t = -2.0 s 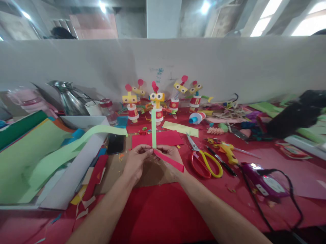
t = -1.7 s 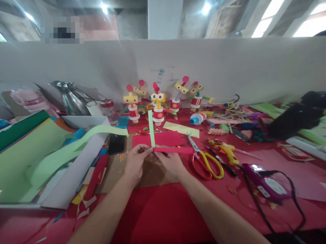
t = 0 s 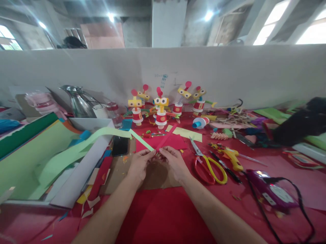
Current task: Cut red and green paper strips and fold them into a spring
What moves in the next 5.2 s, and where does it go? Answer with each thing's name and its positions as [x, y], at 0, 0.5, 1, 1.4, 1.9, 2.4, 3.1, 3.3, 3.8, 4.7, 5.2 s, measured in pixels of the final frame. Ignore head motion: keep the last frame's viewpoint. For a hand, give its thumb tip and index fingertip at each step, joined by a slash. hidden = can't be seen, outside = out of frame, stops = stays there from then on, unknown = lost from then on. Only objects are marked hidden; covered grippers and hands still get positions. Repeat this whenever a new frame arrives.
left hand: [158, 152]/[156, 153] [158, 152]/[158, 151] [161, 155]/[162, 153] [159, 154]/[161, 154] [159, 155]/[163, 154] [161, 157]/[162, 153] [160, 150]/[163, 151] [159, 149]/[161, 149] [159, 149]/[160, 152] [162, 149]/[161, 150] [159, 149]/[158, 149]

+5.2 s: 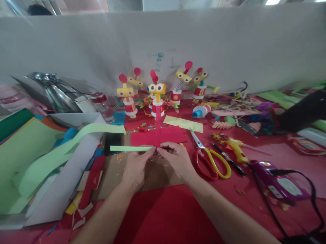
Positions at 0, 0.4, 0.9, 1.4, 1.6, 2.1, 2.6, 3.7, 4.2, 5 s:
right hand: [158, 149]/[158, 149] [155, 152]/[155, 144] [158, 149]/[157, 148] [159, 148]/[161, 148] [157, 150]/[159, 149] [153, 154]/[153, 152] [155, 149]/[154, 150] [155, 150]/[155, 151] [155, 150]/[154, 150] [154, 152]/[152, 152]

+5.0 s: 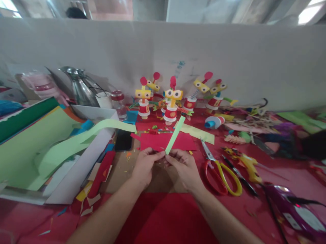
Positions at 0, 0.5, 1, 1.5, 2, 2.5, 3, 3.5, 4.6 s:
left hand: [166, 152]/[163, 153] [169, 152]/[165, 153] [173, 156]/[169, 151] [171, 153]/[169, 152] [169, 155]/[165, 152] [170, 157]/[164, 152] [167, 152]/[163, 149] [168, 154]/[165, 152] [170, 153]/[170, 149]
right hand: [167, 156]/[165, 155] [169, 154]/[167, 152] [173, 151]/[171, 153] [172, 152]/[170, 154] [171, 153]/[172, 155] [169, 156]/[167, 155] [169, 152]/[166, 152] [167, 155]/[166, 154] [171, 151]/[169, 154]

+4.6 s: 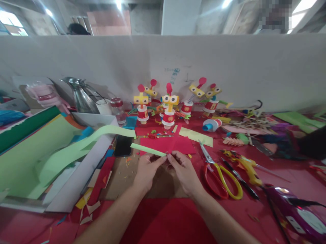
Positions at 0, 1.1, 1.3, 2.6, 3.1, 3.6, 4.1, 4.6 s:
left hand: [167, 156]/[168, 152] [164, 156]/[161, 154] [164, 155]/[161, 153] [167, 157]/[163, 154] [167, 156]/[165, 153] [167, 157]/[166, 155] [167, 156]/[166, 155] [166, 158]/[162, 154]
right hand: [168, 154]/[167, 158] [166, 159]/[165, 154] [167, 160]/[164, 156] [166, 161]/[167, 158] [168, 156]/[166, 156] stops

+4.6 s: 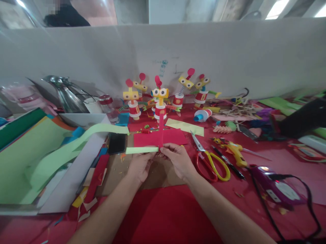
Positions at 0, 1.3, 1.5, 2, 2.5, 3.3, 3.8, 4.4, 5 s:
red and green interfolded paper strips: [159, 148] [157, 148] [157, 148] [159, 148] [159, 149] [151, 136] stops
left hand: [158, 150]/[154, 147] [156, 149]/[156, 149] [156, 149]/[156, 149] [159, 151]/[157, 149] [158, 151]/[154, 150] [150, 136]/[147, 135] stops
right hand: [160, 148]/[159, 149] [158, 149]/[158, 149] [158, 149]/[158, 150] [159, 148]/[160, 148] [158, 153]/[160, 149] [151, 136]/[151, 135] [150, 138]/[150, 135] [150, 137]/[151, 134] [151, 137]/[148, 137]

